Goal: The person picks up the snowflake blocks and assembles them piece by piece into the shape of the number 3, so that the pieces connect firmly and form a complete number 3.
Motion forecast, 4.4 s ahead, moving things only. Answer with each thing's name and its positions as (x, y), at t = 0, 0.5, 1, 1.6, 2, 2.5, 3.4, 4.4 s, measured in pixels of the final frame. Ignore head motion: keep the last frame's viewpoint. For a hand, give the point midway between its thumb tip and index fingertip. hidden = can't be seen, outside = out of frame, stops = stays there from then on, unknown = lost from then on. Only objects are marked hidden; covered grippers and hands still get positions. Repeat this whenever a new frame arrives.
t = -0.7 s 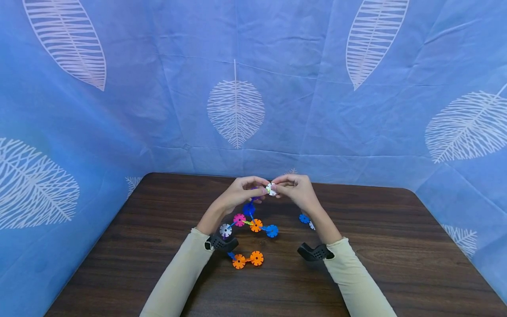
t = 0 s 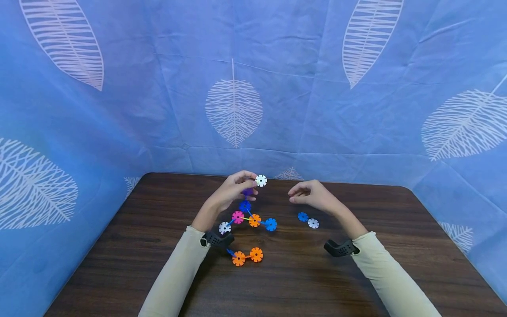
white snowflake block: (313, 224) (313, 224) (313, 223) (312, 222) (308, 218) (293, 207) (268, 181) (265, 183)
right hand: (295, 198) (313, 214) (317, 224) (318, 223) (312, 218) (299, 204) (276, 181) (272, 183)

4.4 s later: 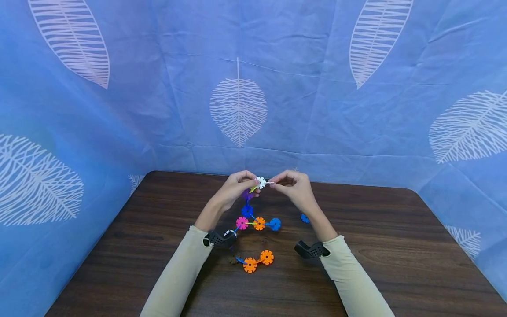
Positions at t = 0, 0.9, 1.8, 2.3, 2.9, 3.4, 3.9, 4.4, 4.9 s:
right hand: (276, 183) (276, 184) (275, 184) (271, 184) (280, 183) (298, 202) (308, 214) (309, 218) (311, 218)

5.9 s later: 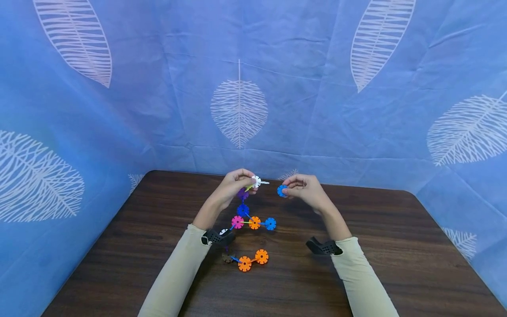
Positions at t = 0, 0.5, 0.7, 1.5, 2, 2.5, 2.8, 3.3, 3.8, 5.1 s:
blue snowflake block: (283, 190) (277, 186) stops

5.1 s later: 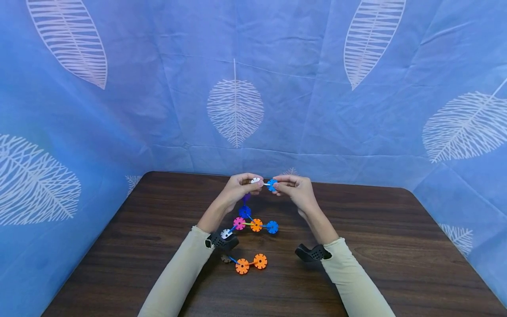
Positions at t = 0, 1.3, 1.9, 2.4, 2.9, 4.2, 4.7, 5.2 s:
multicolored snowflake block assembly: (241, 224) (264, 219) (264, 213) (266, 212) (267, 212) (273, 210) (278, 211) (278, 212)
white snowflake block: (266, 184) (297, 194) (303, 211) (304, 223) (305, 225) (299, 242) (294, 248) (294, 248)
blue snowflake block: (273, 185) (303, 197) (307, 216) (306, 230) (307, 233) (295, 248) (287, 252) (288, 253)
left hand: (268, 181) (252, 223) (252, 210) (254, 204) (250, 202) (250, 205) (254, 199) (248, 210)
right hand: (280, 181) (312, 194) (313, 215) (313, 230) (317, 225) (312, 237) (311, 245) (309, 225)

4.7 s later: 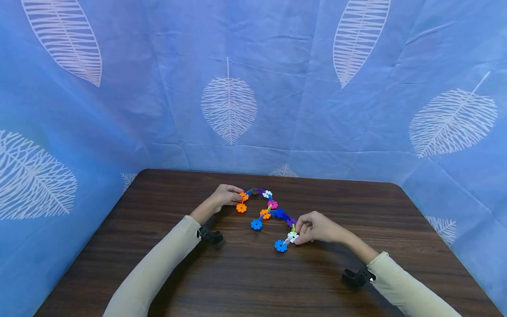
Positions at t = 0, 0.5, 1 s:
left hand: (249, 195) (242, 206) (246, 204)
right hand: (303, 237) (301, 219) (297, 224)

